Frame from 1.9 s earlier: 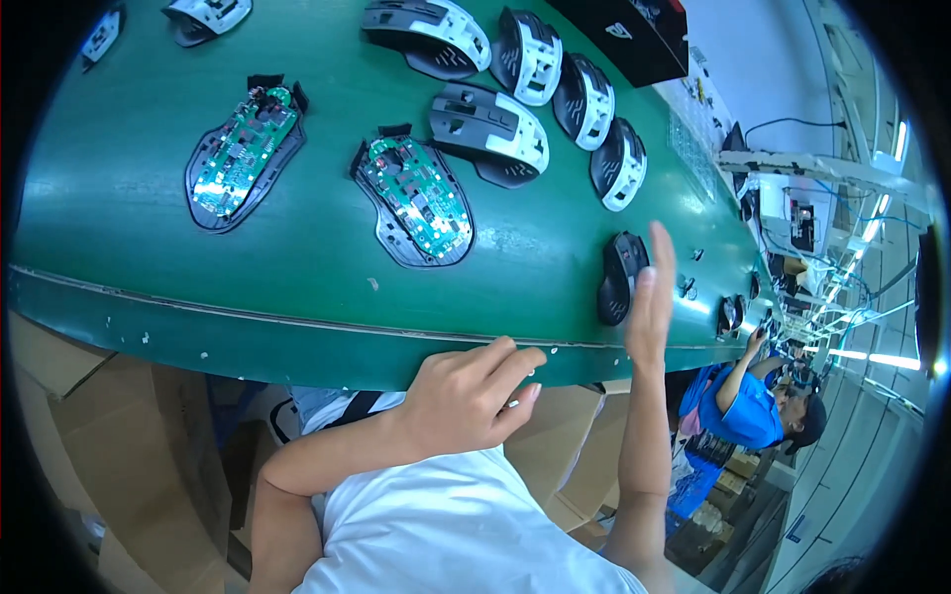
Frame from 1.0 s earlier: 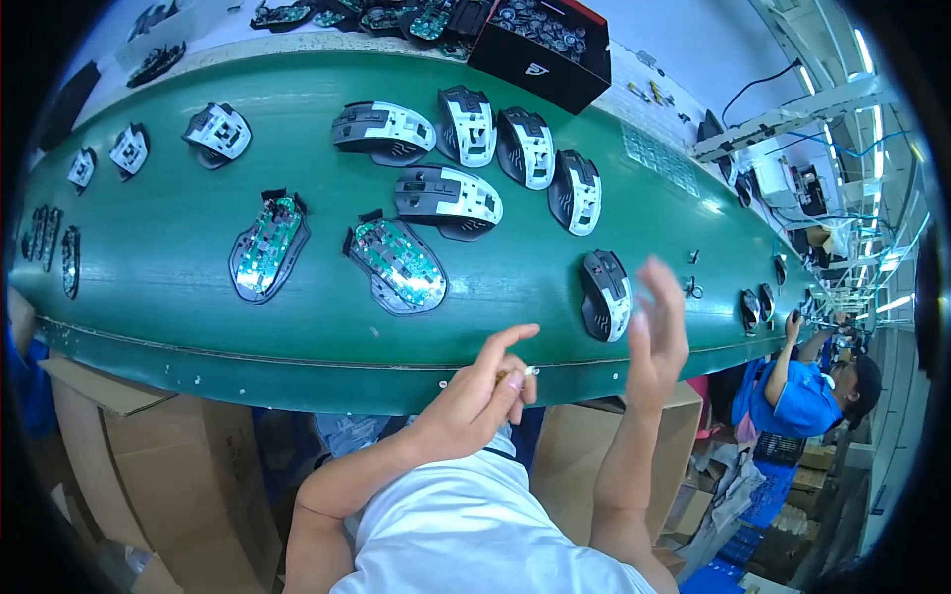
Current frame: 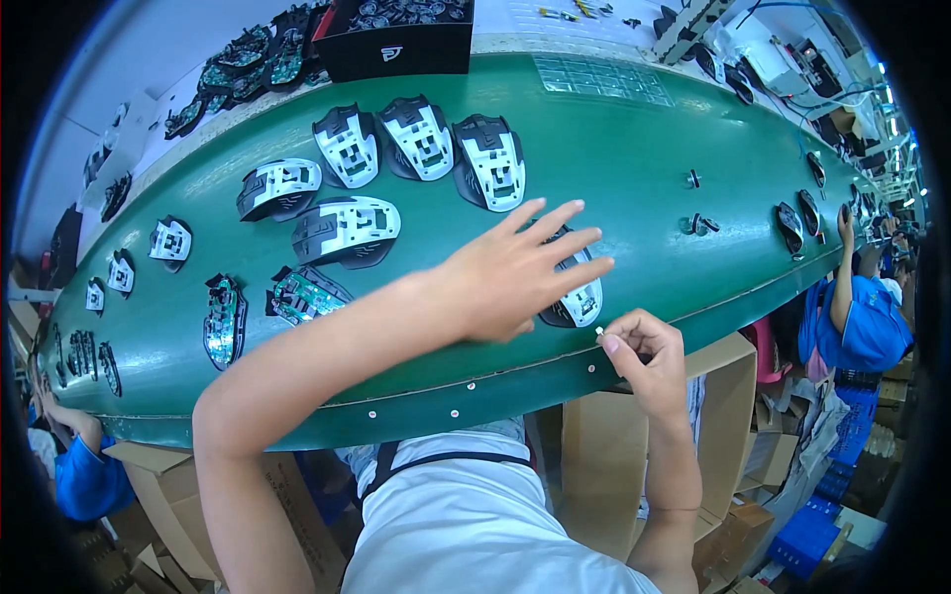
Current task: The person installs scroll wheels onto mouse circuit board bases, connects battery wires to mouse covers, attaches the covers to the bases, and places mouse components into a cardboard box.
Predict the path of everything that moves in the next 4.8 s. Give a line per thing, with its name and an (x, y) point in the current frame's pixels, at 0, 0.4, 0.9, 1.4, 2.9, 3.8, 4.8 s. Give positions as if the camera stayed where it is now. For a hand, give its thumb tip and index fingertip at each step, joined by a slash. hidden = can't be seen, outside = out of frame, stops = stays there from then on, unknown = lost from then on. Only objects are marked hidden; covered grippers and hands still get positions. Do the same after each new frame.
black and white computer mouse: (574, 288) (551, 309) (540, 310) (542, 309) (540, 306) hidden (547, 300)
small battery with wire: (606, 337) (605, 319) (599, 302) (593, 295) (588, 301) (589, 317) (624, 318)
left hand: (529, 307)/(604, 254) (531, 347)/(551, 273) (521, 346)/(539, 272) (526, 343)/(545, 271) (534, 337)/(544, 269) unknown
right hand: (607, 340)/(608, 343) (606, 321)/(613, 326) (593, 312)/(598, 315) (603, 303)/(605, 307) (596, 302)/(602, 307) (601, 302)/(611, 306) (632, 276)/(641, 277)

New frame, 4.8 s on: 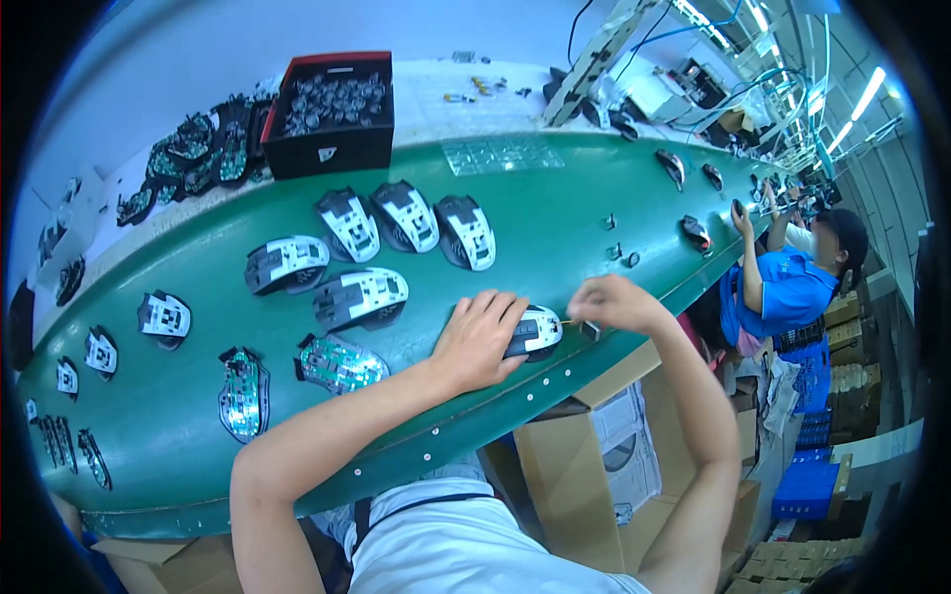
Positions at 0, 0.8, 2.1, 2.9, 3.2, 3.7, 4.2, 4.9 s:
black and white computer mouse: (529, 331) (539, 311) stops
mouse circuit board base: (340, 364) (361, 378) (334, 426) (338, 415) (352, 409) (355, 409) (335, 413) (337, 418)
black scroll wheels: (623, 255) (620, 213) (316, 404) (354, 374) (355, 383) (370, 385) (387, 386) (290, 430)
left hand: (522, 358)/(528, 300) (374, 357)/(359, 284) (312, 425)/(302, 391) (333, 449)/(314, 427) (357, 457)/(338, 423) (356, 459)/(340, 423) (341, 466)/(324, 439) (302, 458)/(290, 434)
right hand: (582, 302)/(588, 302) (633, 191)/(615, 192) (337, 416)/(311, 391) (350, 379)/(344, 358) (342, 388)/(330, 369) (355, 391)/(314, 368) (344, 356)/(321, 326) (296, 444)/(276, 399)

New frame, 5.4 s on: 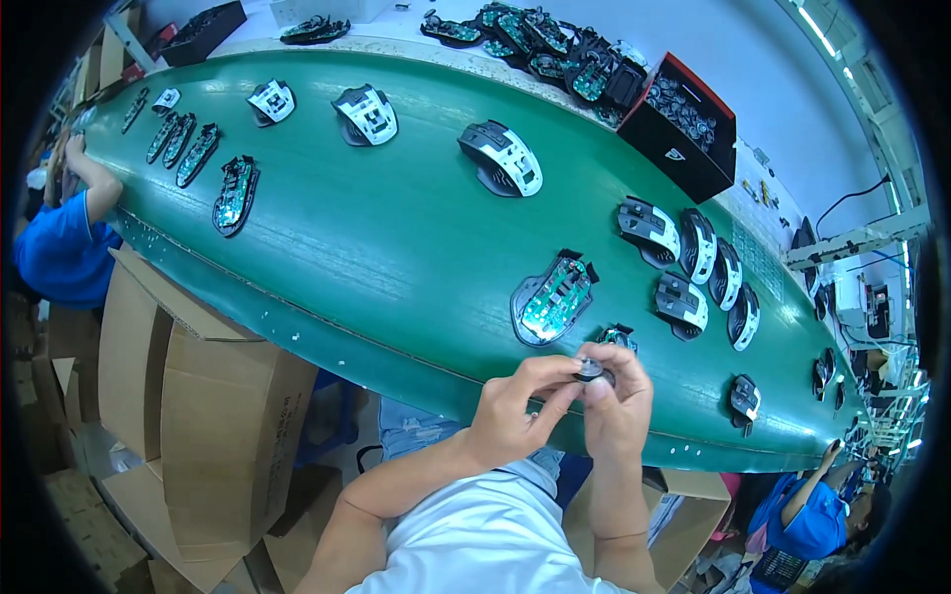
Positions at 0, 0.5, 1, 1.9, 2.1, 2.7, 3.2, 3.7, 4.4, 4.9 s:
mouse circuit board base: (615, 345) (615, 345) (615, 345) (615, 345) (617, 371) (641, 360) (636, 352) hidden hidden hidden
black and white mouse cover: (681, 304) (681, 304) (681, 304) (681, 304) (682, 304) (660, 364) (646, 334) (649, 315) (654, 327) (670, 339)
black scroll wheels: (590, 370) (587, 274) (580, 264) hidden hidden hidden hidden hidden hidden hidden
left hand: (576, 392)/(572, 353) (533, 376)/(553, 325) (534, 374)/(553, 324) (578, 393)/(581, 390) (569, 412)/(596, 383) (605, 416)/(621, 384) (597, 418)/(606, 405) (571, 419)/(581, 409) (570, 414)/(577, 412) (577, 403)/(592, 393)
right hand: (585, 385)/(594, 350) (581, 287)/(593, 263) (583, 282)/(590, 256) (685, 337)/(699, 295) (671, 326)/(685, 284) (649, 382)/(690, 351) (637, 350)/(657, 311) (649, 326)/(658, 282) (684, 297)/(695, 269) (660, 364)/(697, 324)

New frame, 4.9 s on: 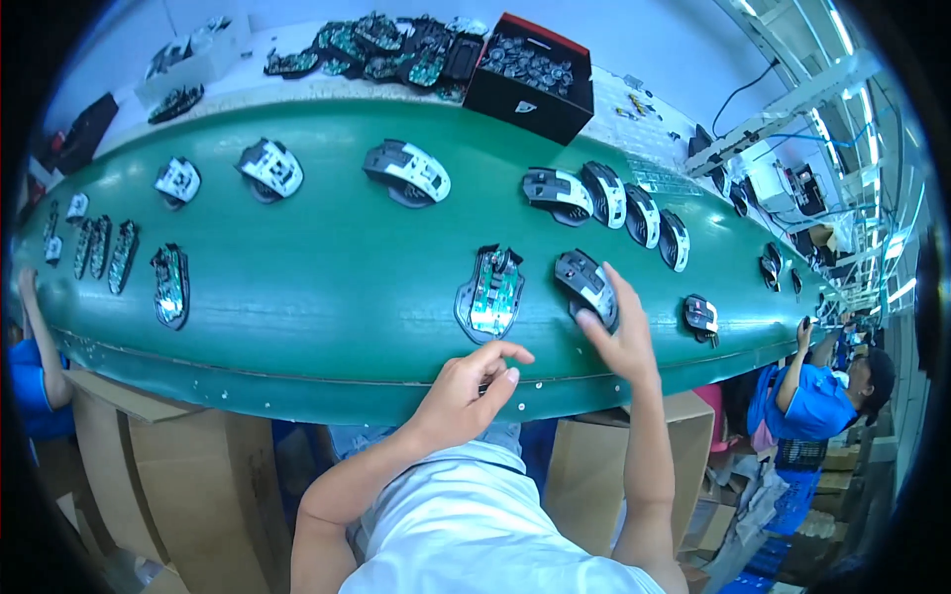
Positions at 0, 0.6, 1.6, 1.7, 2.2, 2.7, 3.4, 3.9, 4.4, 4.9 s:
black and white mouse cover: (585, 288) (583, 325) (615, 331) (615, 331) (615, 331) (615, 331) (585, 338) stops
small battery with wire: hidden hidden (626, 193) (614, 266) (611, 319) (632, 324) (610, 339) (616, 346) stops
left hand: (515, 376)/(527, 362) (539, 337)/(595, 302) (592, 272)/(595, 231) (609, 255)/(613, 217) (616, 328)/(614, 321) (611, 345)/(612, 323) (563, 368)/(575, 308) stops
right hand: (588, 314)/(611, 266) (651, 279)/(649, 269) (635, 168)/(626, 168) (635, 237)/(629, 234) (617, 322)/(622, 296) (645, 326)/(640, 319) (614, 347)/(615, 348) (615, 352)/(620, 354) (615, 345)/(618, 347) (611, 344)/(615, 346)

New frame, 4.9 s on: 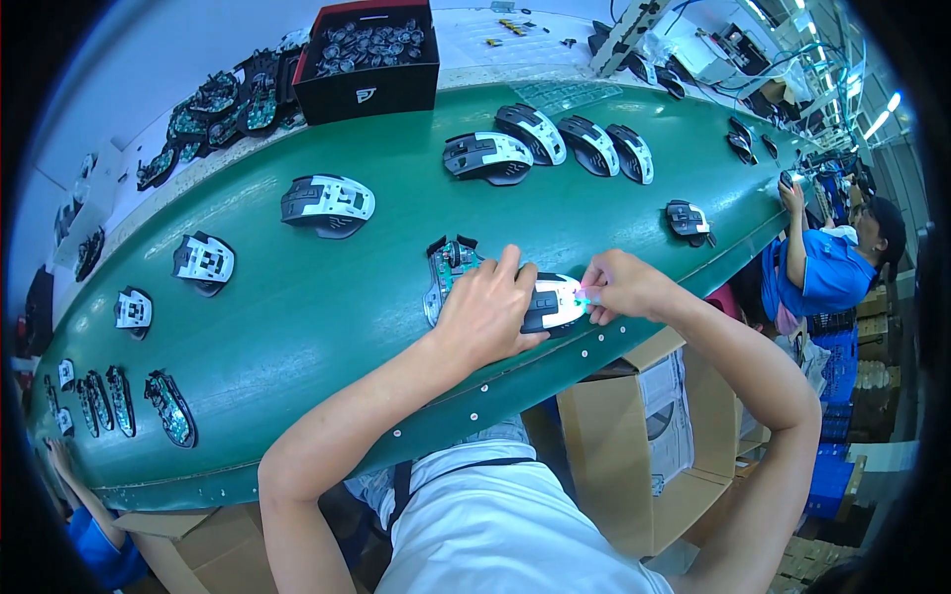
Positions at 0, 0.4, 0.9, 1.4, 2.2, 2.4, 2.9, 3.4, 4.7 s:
mouse circuit board base: (450, 275) (450, 275) (450, 275) (450, 275) (450, 275) (416, 296) (258, 337) (446, 270) (446, 270)
black and white mouse cover: (547, 303) (545, 303) (550, 304) (551, 307) (697, 246) stops
black and white mouse cover: (487, 157) (487, 157) (487, 157) (487, 157) (487, 157) (487, 157) (400, 240) (466, 240) hidden
black and white mouse cover: (588, 146) (588, 146) (588, 146) (588, 146) (588, 146) (568, 142) (447, 196) (506, 177) hidden
black and white mouse cover: (630, 153) (630, 153) (630, 153) (630, 153) (625, 144) (602, 135) (496, 172) hidden hidden
small battery with wire: (593, 293) (591, 292) (595, 294) (596, 303) (666, 268) stops
left hand: (535, 337)/(526, 275) (536, 337)/(528, 275) (539, 338)/(533, 275) (540, 340)/(535, 275) (589, 292)/(567, 234) (494, 288)/(474, 243) (317, 282)/(302, 258) (408, 261)/(432, 196) (689, 367)/(691, 349)
right hand: (578, 294)/(586, 293) (579, 296)/(583, 299) (585, 296)/(588, 300) (584, 299)/(590, 301) (603, 148)/(614, 124) (568, 164)/(585, 130) (464, 225)/(480, 167) (473, 207)/(488, 153) (718, 336)/(725, 326)

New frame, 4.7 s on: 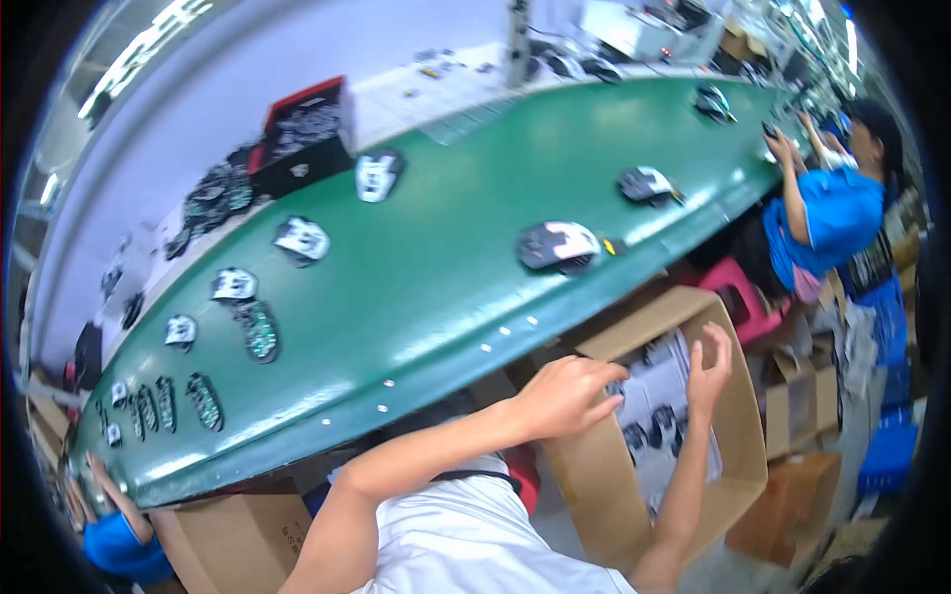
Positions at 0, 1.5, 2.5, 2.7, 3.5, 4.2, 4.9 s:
black and white mouse cover: (377, 175) (359, 209) (682, 428) hidden hidden hidden hidden
black and white mouse cover: (233, 285) (281, 290) hidden hidden hidden hidden hidden
left hand: (615, 401)/(621, 376) (285, 320)/(280, 262) (625, 370)/(640, 358) (514, 382)/(528, 345) (279, 424)/(251, 401) (278, 430)/(253, 405) (273, 434)/(250, 410)
right hand: (696, 347)/(703, 332) (335, 234)/(330, 207) (677, 436)/(689, 419) (679, 375)/(689, 357) (228, 378)/(219, 363) (218, 361)/(207, 348) (235, 371)/(223, 365)

